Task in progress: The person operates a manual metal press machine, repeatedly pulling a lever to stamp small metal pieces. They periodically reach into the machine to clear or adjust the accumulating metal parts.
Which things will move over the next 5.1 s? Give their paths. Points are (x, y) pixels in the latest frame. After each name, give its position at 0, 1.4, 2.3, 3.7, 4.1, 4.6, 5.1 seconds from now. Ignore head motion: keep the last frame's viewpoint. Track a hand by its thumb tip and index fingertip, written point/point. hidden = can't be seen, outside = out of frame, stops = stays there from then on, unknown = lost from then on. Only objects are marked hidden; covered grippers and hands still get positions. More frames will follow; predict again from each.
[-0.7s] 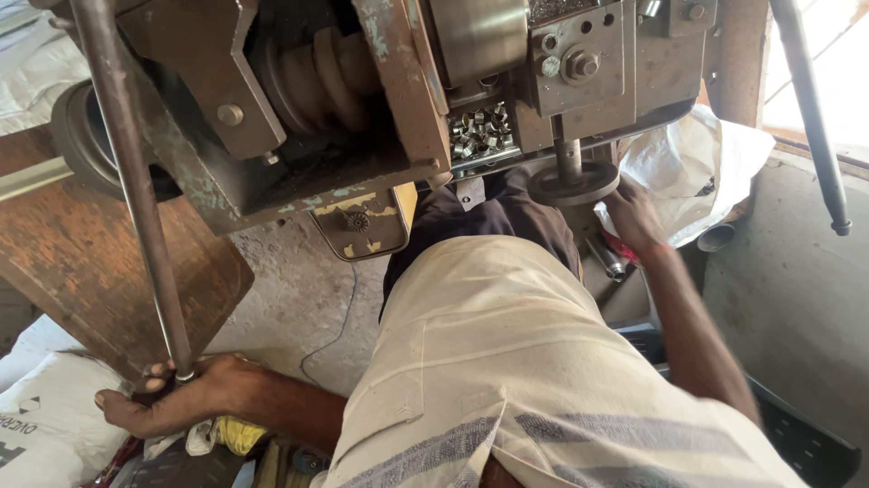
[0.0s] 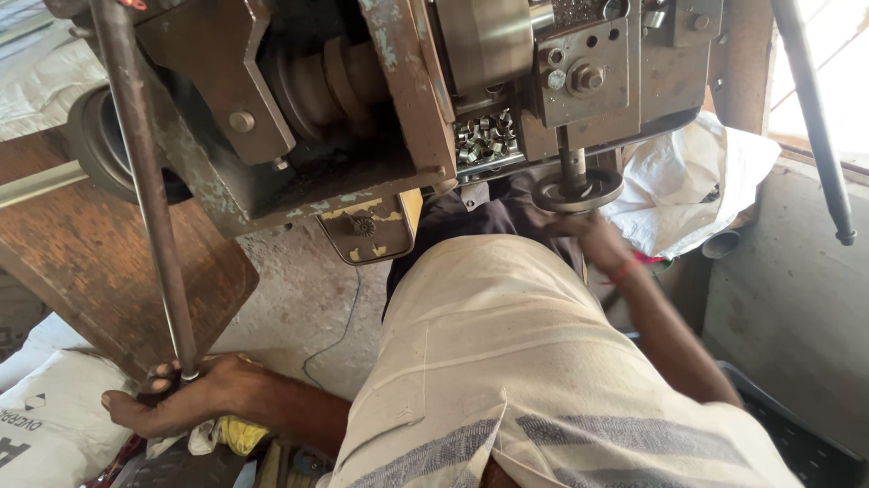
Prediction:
right hand: (565, 213)/(556, 208) (586, 196)/(578, 192) (572, 198)/(562, 196) (578, 219)/(568, 222) (558, 208)/(555, 199) (560, 201)/(553, 209) (645, 169)/(598, 182)

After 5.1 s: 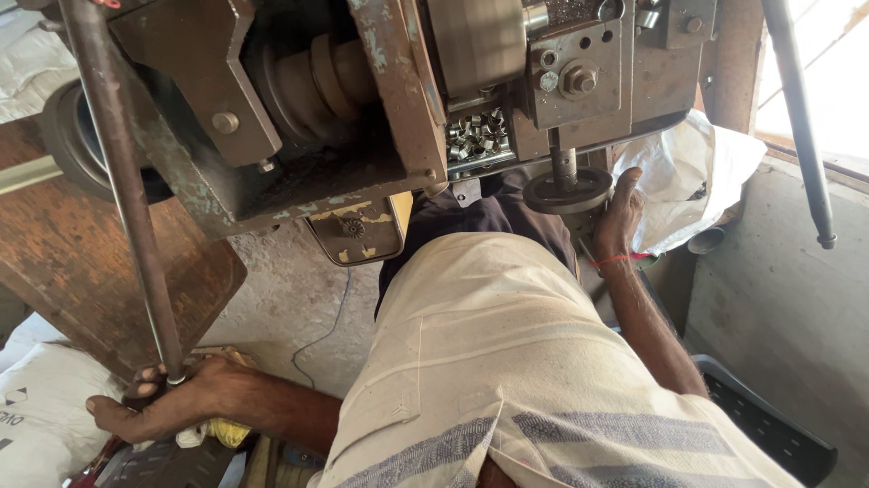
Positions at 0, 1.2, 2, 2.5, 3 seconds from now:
right hand: (636, 172)/(590, 183) (557, 210)/(553, 196) (635, 177)/(594, 181) (613, 178)/(581, 192) (581, 219)/(566, 211)

